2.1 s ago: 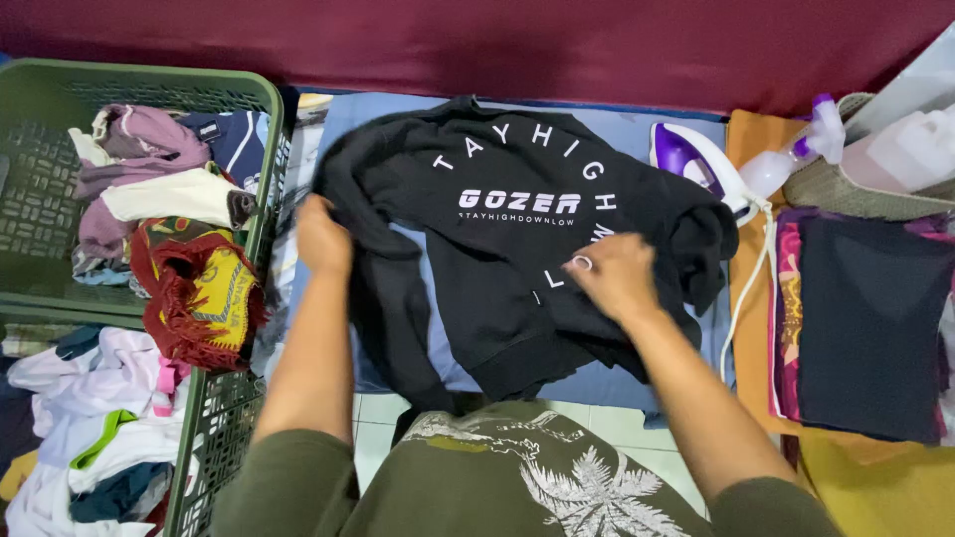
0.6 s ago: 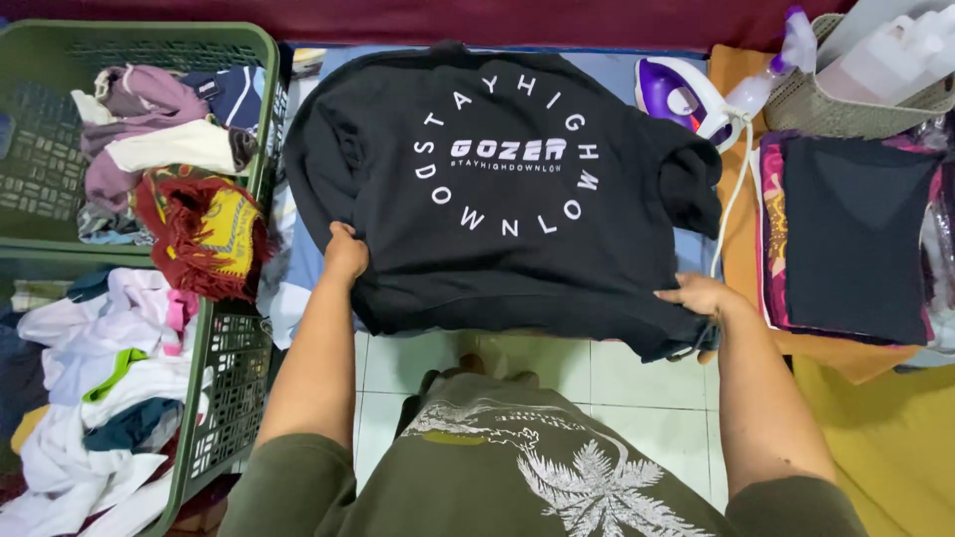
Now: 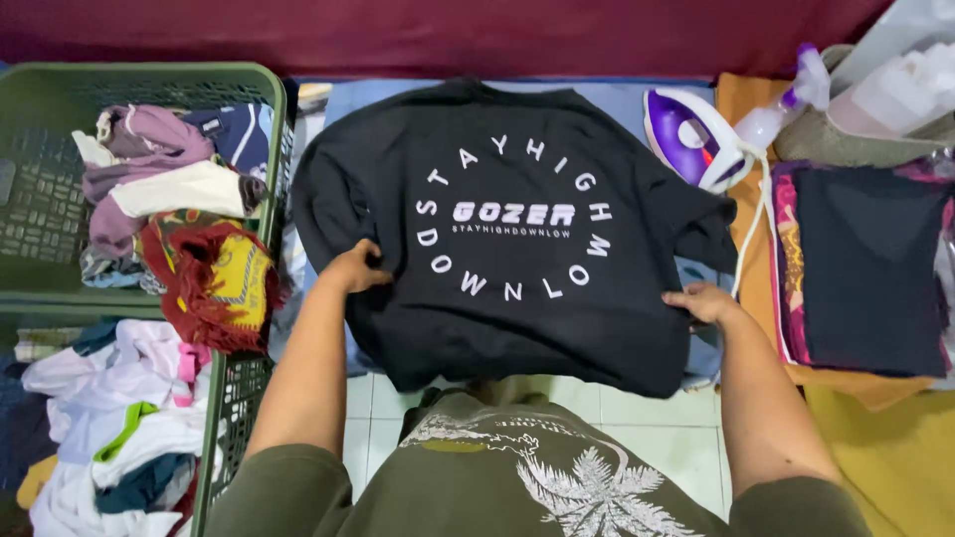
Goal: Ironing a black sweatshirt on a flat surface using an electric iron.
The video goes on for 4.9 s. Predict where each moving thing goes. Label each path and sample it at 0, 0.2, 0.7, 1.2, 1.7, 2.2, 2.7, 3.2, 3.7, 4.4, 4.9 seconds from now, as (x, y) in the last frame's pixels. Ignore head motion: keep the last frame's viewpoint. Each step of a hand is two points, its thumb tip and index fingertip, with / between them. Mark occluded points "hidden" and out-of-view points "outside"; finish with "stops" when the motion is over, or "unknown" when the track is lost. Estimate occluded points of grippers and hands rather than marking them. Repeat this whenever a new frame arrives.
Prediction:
black sweatshirt with white lettering: (510, 242) (516, 247) (516, 239) (489, 233) (487, 228) (492, 218) (504, 222) (508, 219) (504, 212) (487, 215) (488, 215)
purple and white electric iron: (695, 140) (695, 140) (695, 140) (666, 117) (653, 58) stops
left hand: (383, 283)/(379, 254) (369, 271)/(379, 259) (470, 221)/(468, 200) (562, 268)/(575, 221) (562, 262)/(578, 218) (567, 265)/(590, 234) (431, 153)/(430, 121) (366, 122)/(346, 93) (497, 149)/(510, 116) (583, 181)/(582, 140) (591, 170)/(605, 127)
right hand: (663, 294)/(672, 296) (651, 298)/(677, 281) (665, 251)/(694, 254) (687, 120)/(694, 108) (628, 177)/(637, 151) (660, 90)/(658, 84) (560, 155)/(565, 118) (556, 130)/(550, 102) (600, 106)/(605, 92) (623, 147)/(637, 160) (684, 145)/(679, 149)

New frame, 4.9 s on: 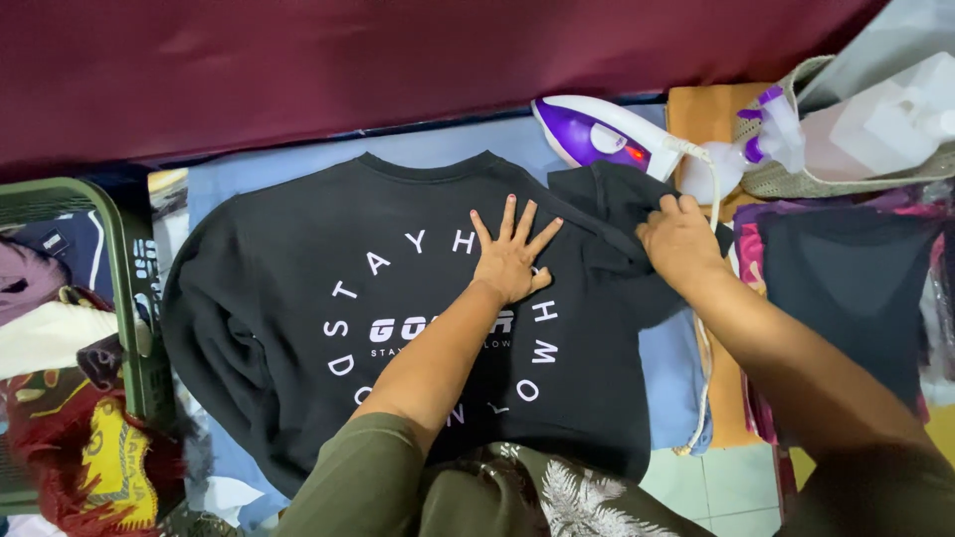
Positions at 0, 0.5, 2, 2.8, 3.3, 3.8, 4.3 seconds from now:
black sweatshirt with white lettering: (433, 336) (433, 325) (458, 331) (432, 331) (433, 327) (390, 330) (437, 327)
purple and white electric iron: (606, 140) (606, 140) (550, 231) (430, 204) (343, 208) (272, 203) (499, 224)
left hand: (549, 274)/(559, 219) (574, 250)/(561, 190) (441, 251)/(424, 208) (248, 216)/(223, 197) (181, 220)/(173, 216) (203, 276)/(155, 248) (228, 341)/(227, 313)
right hand: (657, 238)/(651, 237) (634, 248)/(639, 223) (531, 224)/(569, 211) (409, 214)/(437, 186) (316, 221)/(342, 191) (230, 199)/(264, 178) (474, 205)/(512, 191)

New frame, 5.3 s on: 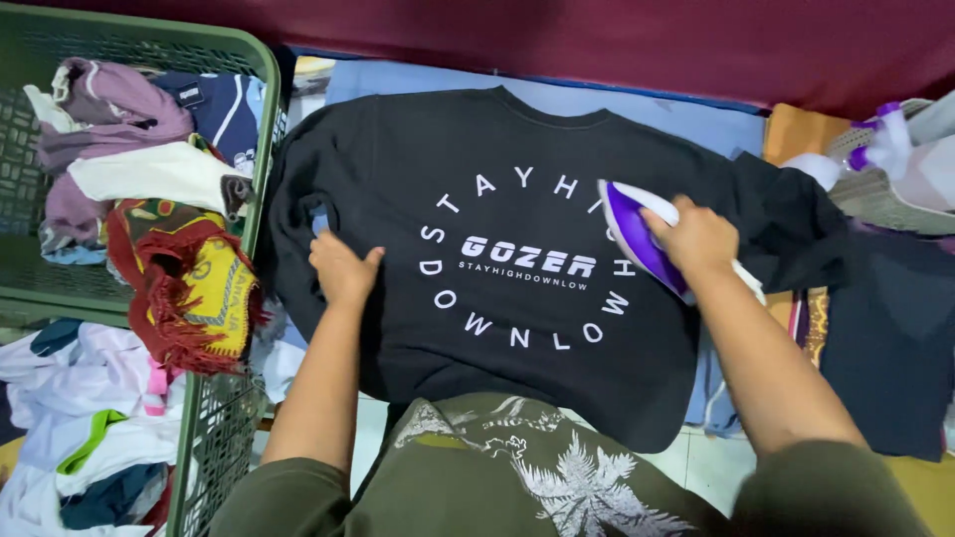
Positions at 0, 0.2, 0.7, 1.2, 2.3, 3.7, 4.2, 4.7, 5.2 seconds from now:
black sweatshirt with white lettering: (522, 274) (530, 274) (526, 269) (518, 266) (535, 271) (546, 292) stops
purple and white electric iron: (654, 239) (639, 256) (586, 257) (493, 247) (447, 274) (643, 321) (690, 318) (684, 266) (667, 280)
left hand: (381, 251)/(324, 232) (364, 242)/(346, 248) (343, 241)/(334, 249) (365, 268)/(339, 272) (359, 310)/(352, 309) (449, 275)/(460, 246) (492, 276)/(479, 222) stops
right hand: (638, 214)/(670, 210) (628, 237)/(660, 233) (576, 245)/(603, 225) (474, 239)/(500, 223) (425, 278)/(445, 252) (636, 312)/(660, 306) (700, 291)/(727, 310) (699, 238)/(725, 257) (674, 258)/(702, 277)

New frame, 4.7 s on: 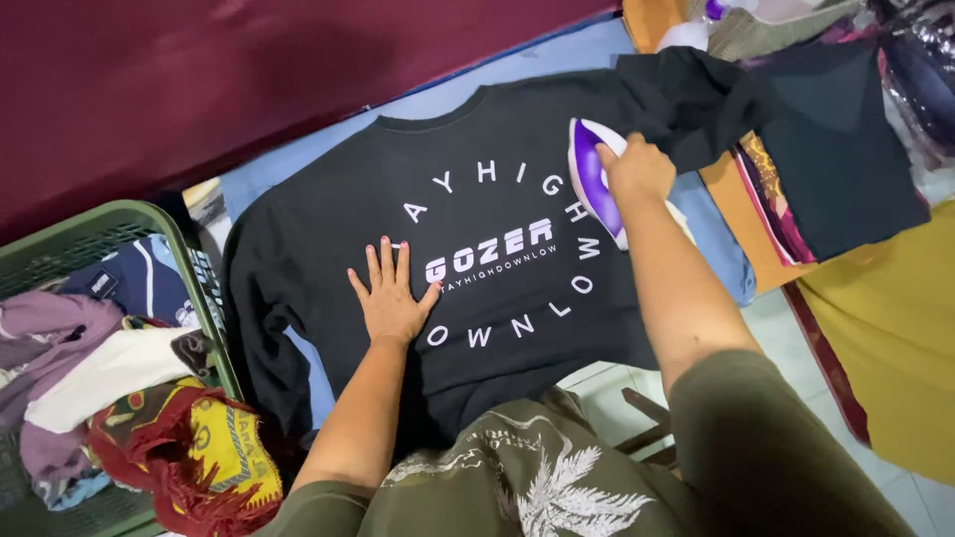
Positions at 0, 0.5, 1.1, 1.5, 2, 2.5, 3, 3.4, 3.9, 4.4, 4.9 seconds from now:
black sweatshirt with white lettering: (492, 265) (492, 265) (492, 265) (492, 265) (492, 265) (492, 265) (492, 265) (492, 265) (492, 265) (491, 287) (492, 271)
purple and white electric iron: (601, 179) (592, 200) (577, 201) (549, 117) (603, 230) (576, 98) (539, 182) (515, 180) (597, 275) (526, 302) (493, 320)
left hand: (439, 284)/(401, 243) (439, 285)/(403, 243) (439, 287)/(403, 246) (442, 289)/(407, 248) (441, 291)/(407, 250) (440, 290)/(408, 250) (442, 292)/(410, 252) (437, 297)/(405, 257) (416, 346)/(385, 313) (379, 399)/(333, 390) (361, 406)/(357, 406)
right hand: (598, 148)/(631, 152) (586, 177)/(619, 180) (567, 188)/(596, 177) (533, 95)/(566, 85) (590, 216)/(621, 208) (563, 67)/(596, 67) (533, 179)/(563, 159) (494, 165)/(519, 153) (589, 281)/(607, 260) (514, 313)/(526, 284) (489, 332)/(500, 301)

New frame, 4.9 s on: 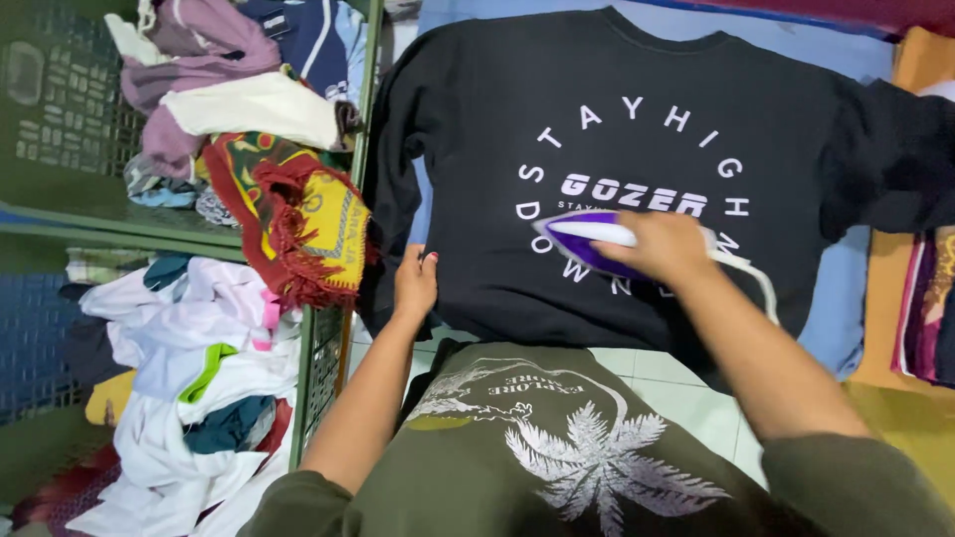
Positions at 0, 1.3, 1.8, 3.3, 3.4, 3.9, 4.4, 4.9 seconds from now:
black sweatshirt with white lettering: (624, 201) (599, 205) (606, 207) (601, 218) (603, 217) (594, 215) (609, 224) (623, 173)
purple and white electric iron: (604, 243) (712, 278) (466, 236) (782, 300) (824, 311) (937, 300) (946, 302) (946, 302)
left hand: (433, 253)/(428, 252) (418, 270)/(417, 265) (431, 270)/(414, 278) (438, 213)/(415, 203) (441, 207)/(416, 198) (441, 187)/(422, 188) (432, 184)/(415, 186) (404, 60)/(401, 69)
right hand: (596, 249)/(620, 230) (688, 274)/(712, 261) (432, 245)/(453, 222) (747, 271)/(778, 277) (791, 285)/(823, 293) (920, 264)/outside (831, 226)/(854, 232) outside

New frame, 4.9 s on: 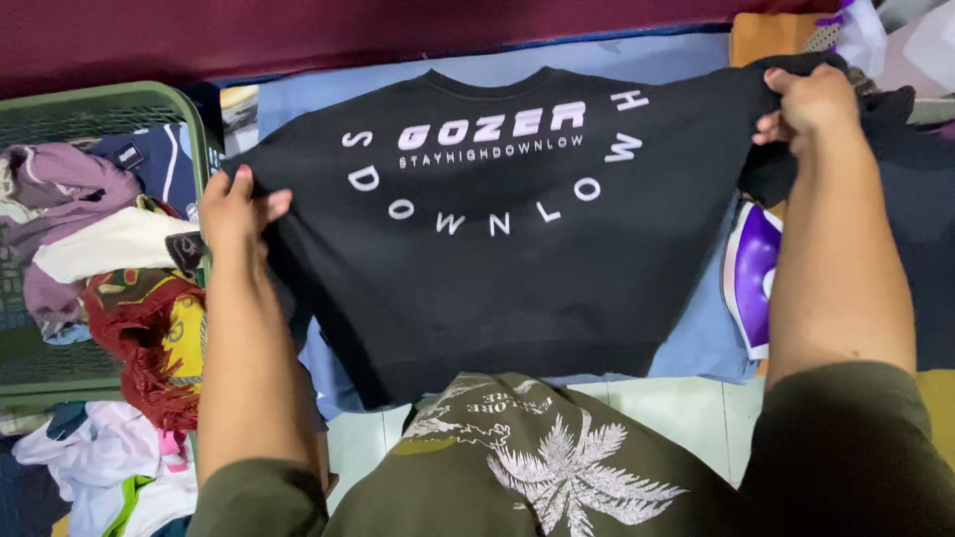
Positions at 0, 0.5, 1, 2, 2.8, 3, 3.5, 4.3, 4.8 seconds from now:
purple and white electric iron: (758, 279) (758, 279) (758, 279) (758, 279) (787, 275) (705, 257) (631, 240) (522, 238) (515, 242)
left hand: (246, 168)/(246, 177) (347, 264)/(310, 236) (378, 297)/(335, 281) (508, 300)/(493, 252) (629, 336)/(631, 271) (572, 362)/(588, 286) (557, 328)/(558, 320) (334, 279)/(298, 269) (276, 280)/(260, 272)
right hand: (767, 71)/(784, 85) (662, 215)/(685, 214) (648, 262)/(664, 265) (625, 230)/(625, 199) (789, 250)/(822, 240) (698, 240)/(712, 221) (613, 227)/(637, 202) (506, 223)/(523, 207) (504, 223)/(520, 210)

